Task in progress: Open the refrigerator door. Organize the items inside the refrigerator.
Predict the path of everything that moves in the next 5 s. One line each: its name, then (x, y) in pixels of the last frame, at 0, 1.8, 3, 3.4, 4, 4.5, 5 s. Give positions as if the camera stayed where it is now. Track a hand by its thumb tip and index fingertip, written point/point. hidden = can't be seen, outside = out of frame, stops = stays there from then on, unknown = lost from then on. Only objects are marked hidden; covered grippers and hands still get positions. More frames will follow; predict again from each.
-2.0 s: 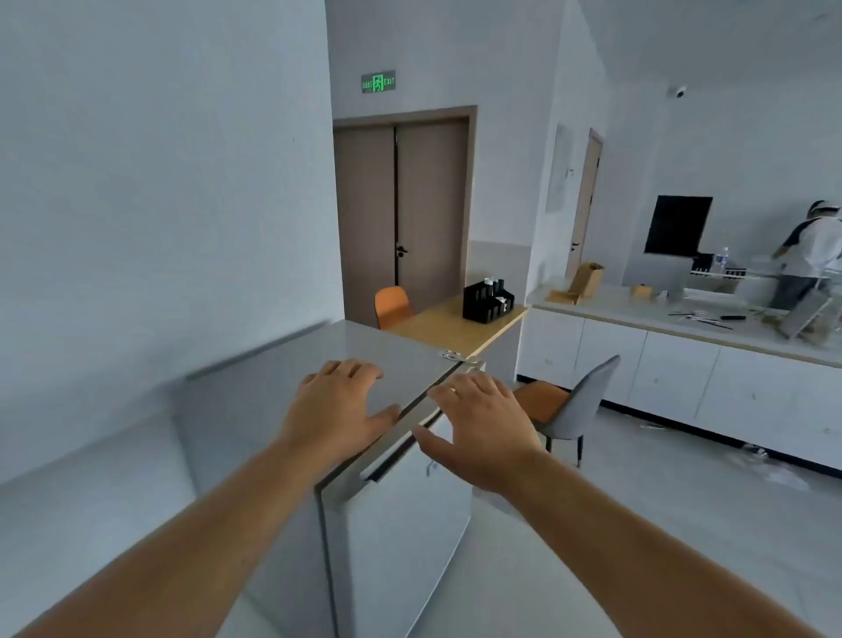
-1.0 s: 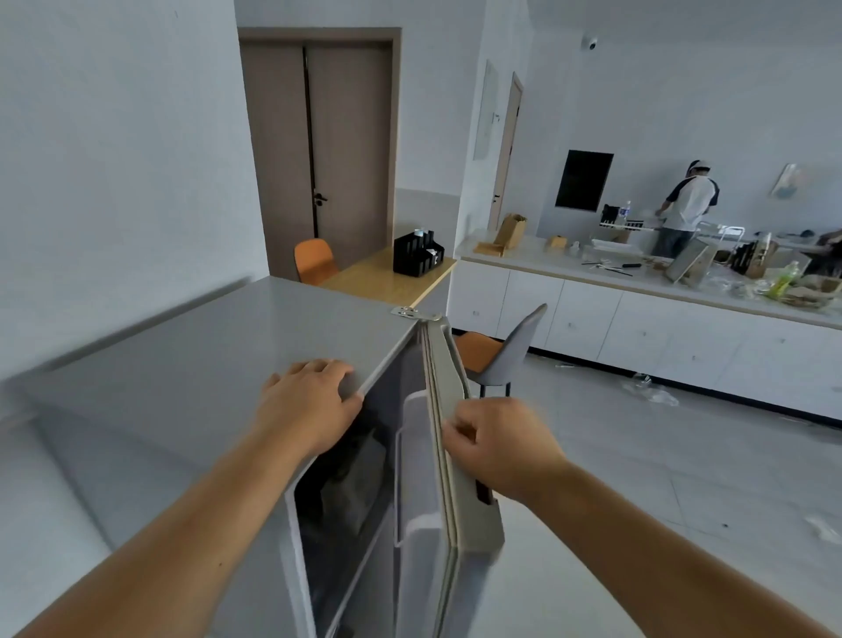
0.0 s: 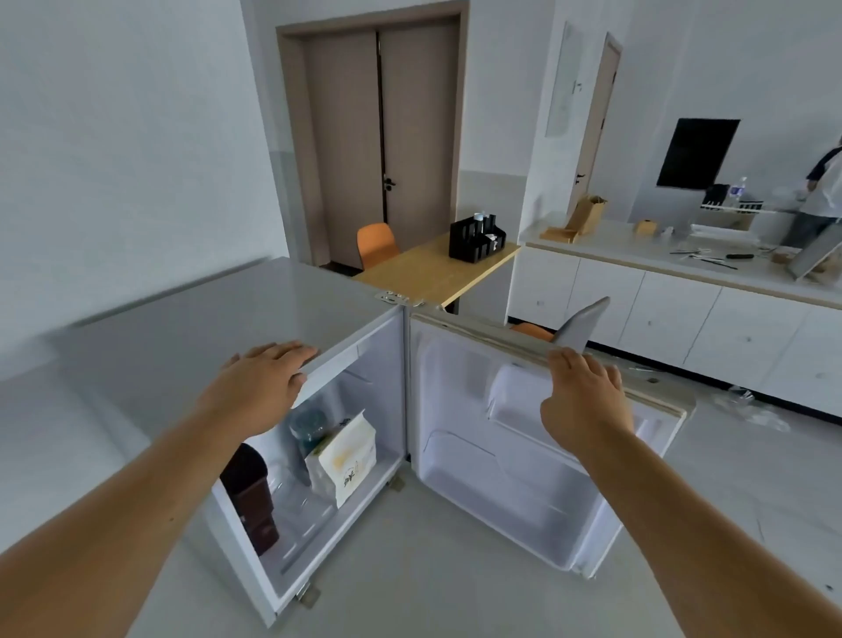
mini refrigerator door: (520, 447) (446, 408) stops
white and yellow milk carton: (342, 460) (346, 424) (340, 413) stops
clear plastic cup: (296, 506) (296, 506) (322, 435) (323, 434) (345, 486) stops
left hand: (298, 373)/(309, 345) (365, 432)/(344, 426) (294, 422)/(296, 423) (303, 432)/(300, 430) (329, 500)/(324, 493) (332, 491)/(325, 488) (326, 496)/(322, 489)
right hand: (561, 397)/(555, 356) (354, 406)/(356, 409) (334, 411)/(330, 404) (340, 418)/(337, 409) (353, 469)/(357, 463) (352, 469)/(356, 466) (358, 476)/(362, 464)

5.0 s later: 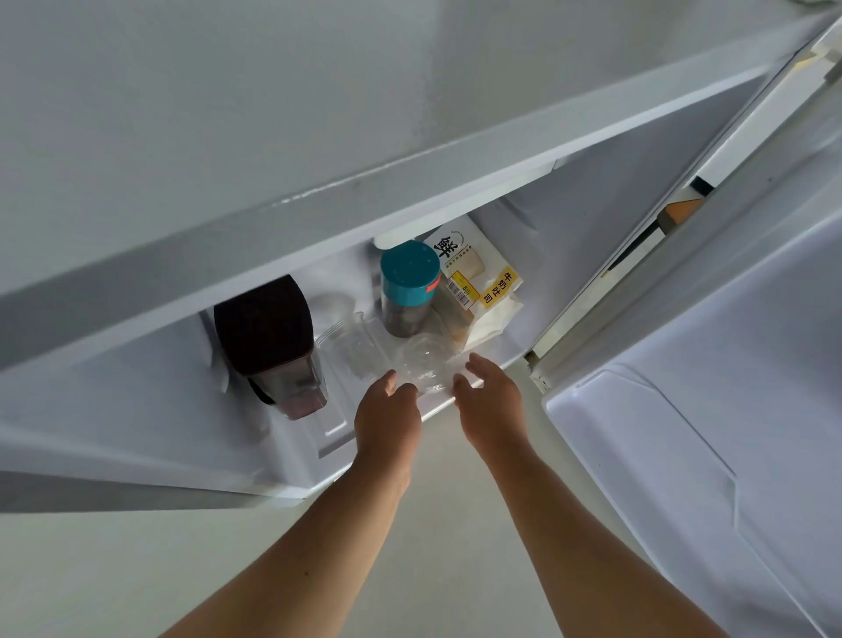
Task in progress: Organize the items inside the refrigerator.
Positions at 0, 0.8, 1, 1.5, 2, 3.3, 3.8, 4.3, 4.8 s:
clear plastic cup: (428, 364) (424, 341) stops
clear plastic cup: (353, 351) (350, 350) (350, 344) (415, 347) (421, 346) hidden hidden hidden hidden
dark brown lidded container: (268, 335) (268, 335) (268, 335) (268, 335) (268, 335) (265, 328) (333, 321) (335, 330) (336, 331)
left hand: (404, 387)/(400, 365) (340, 383)/(368, 376) (348, 375)/(349, 363) (405, 361)/(386, 354) (407, 362)/(420, 359) (293, 348)/(337, 352) (365, 351)/(398, 346) (361, 360)/(384, 356) (366, 359)/(384, 357)
right hand: (458, 370)/(467, 351) (339, 375)/(371, 334) (349, 369)/(376, 323) (418, 379)/(448, 331) (419, 361)/(429, 318) (314, 300)/(320, 321) (376, 309)/(379, 340) (370, 317)/(376, 329) (373, 313)/(382, 337)

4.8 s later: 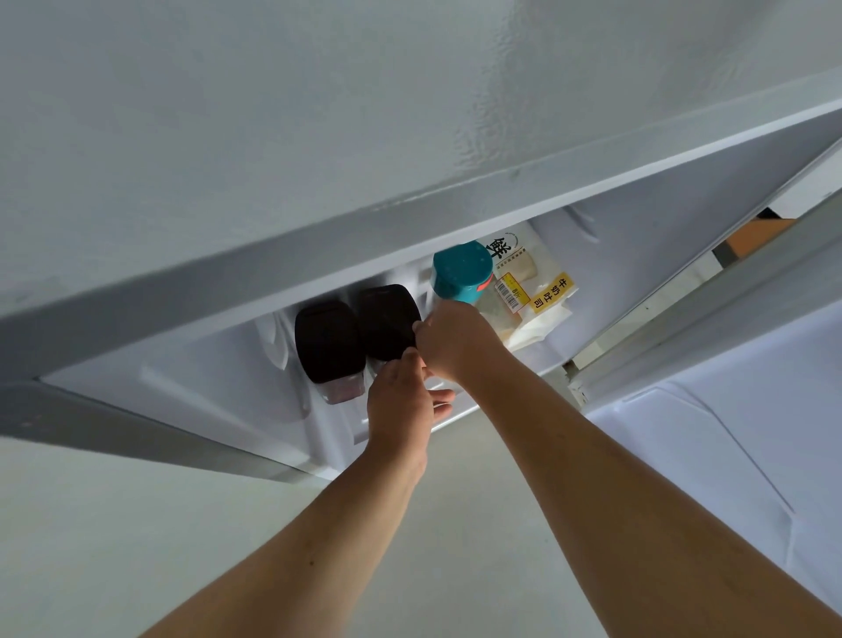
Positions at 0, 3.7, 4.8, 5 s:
clear plastic cup: (476, 338) (476, 338) (484, 354) (487, 359)
clear plastic cup: hidden (478, 332) (485, 349) (489, 354)
dark brown lidded container: (388, 322) (414, 319) stops
left hand: (412, 352)/(429, 353) (395, 412)/(361, 387) (465, 337)/(451, 346) (479, 344)/(458, 353)
right hand: (422, 308)/(427, 332) (410, 380)/(389, 343) (497, 330)/(500, 355) (502, 335)/(505, 354)

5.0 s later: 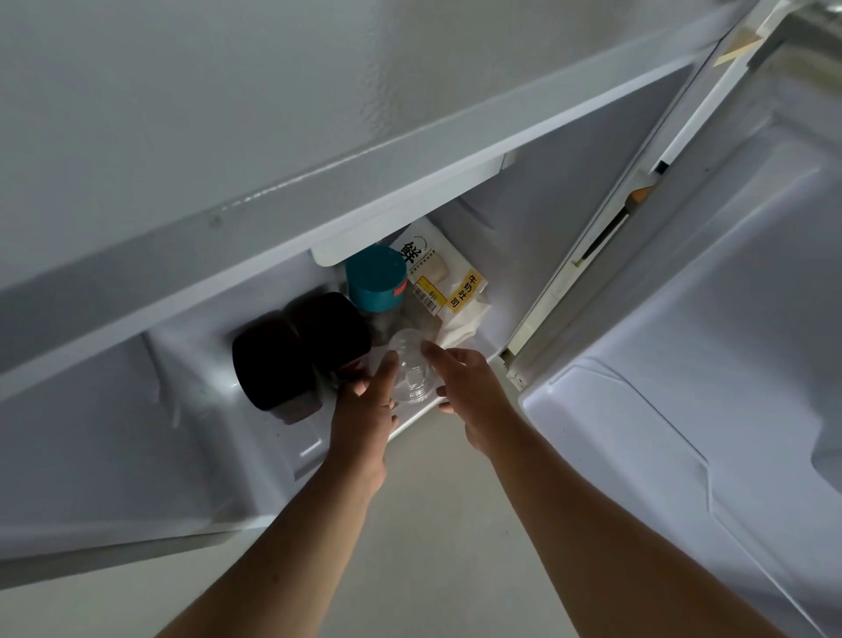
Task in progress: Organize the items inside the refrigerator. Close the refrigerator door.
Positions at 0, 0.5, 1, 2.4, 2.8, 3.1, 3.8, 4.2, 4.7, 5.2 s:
mini refrigerator door: (717, 368) (717, 368) (717, 368) (717, 368) (717, 368) (717, 368) (717, 368) (717, 368) (690, 397) (638, 429)
clear plastic cup: (410, 368) (414, 413) (403, 587) (140, 597) (143, 598) (145, 599) hidden hidden hidden hidden
clear plastic cup: (410, 363) (414, 407) (404, 580) (141, 592) (144, 592) (146, 592) hidden hidden hidden hidden
left hand: (399, 354)/(386, 365) (399, 391)/(398, 401) (381, 551)/(393, 553) (117, 583)/(155, 572) (116, 581)/(145, 580) (149, 591)/(146, 589) outside/(458, 556) unknown
right hand: (424, 340)/(436, 357) (432, 380)/(432, 389) (430, 520)/(430, 504) (157, 576)/(217, 550) (152, 581)/(229, 542) (228, 583)/(273, 559) outside/(634, 482) unknown

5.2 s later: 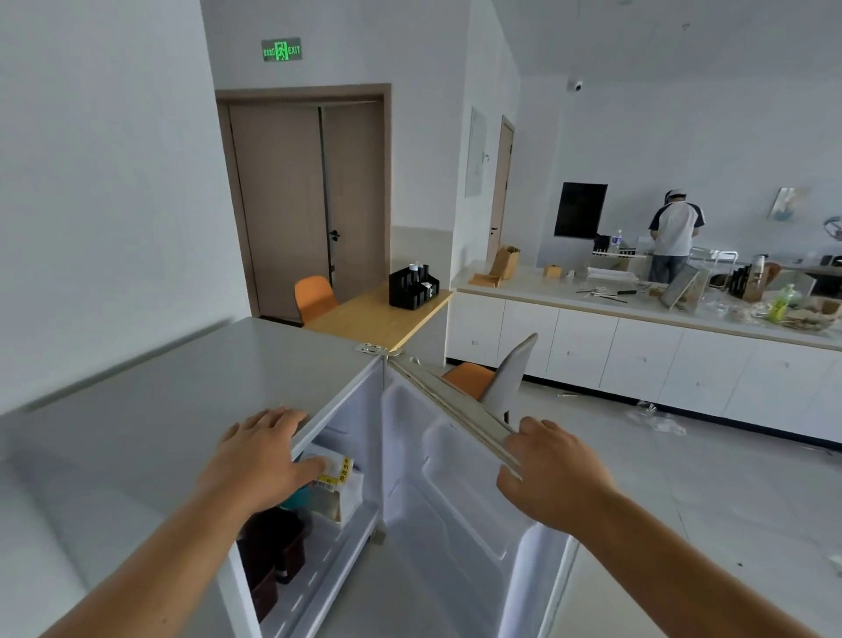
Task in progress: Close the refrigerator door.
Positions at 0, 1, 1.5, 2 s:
mini refrigerator door: (467, 506) (375, 535) (348, 557) (342, 561)
left hand: (329, 453)/(305, 410) (281, 437)/(293, 416) stops
right hand: (504, 464)/(513, 463) (336, 496)/(335, 475) (272, 492)/(284, 459) (267, 493)/(283, 467)

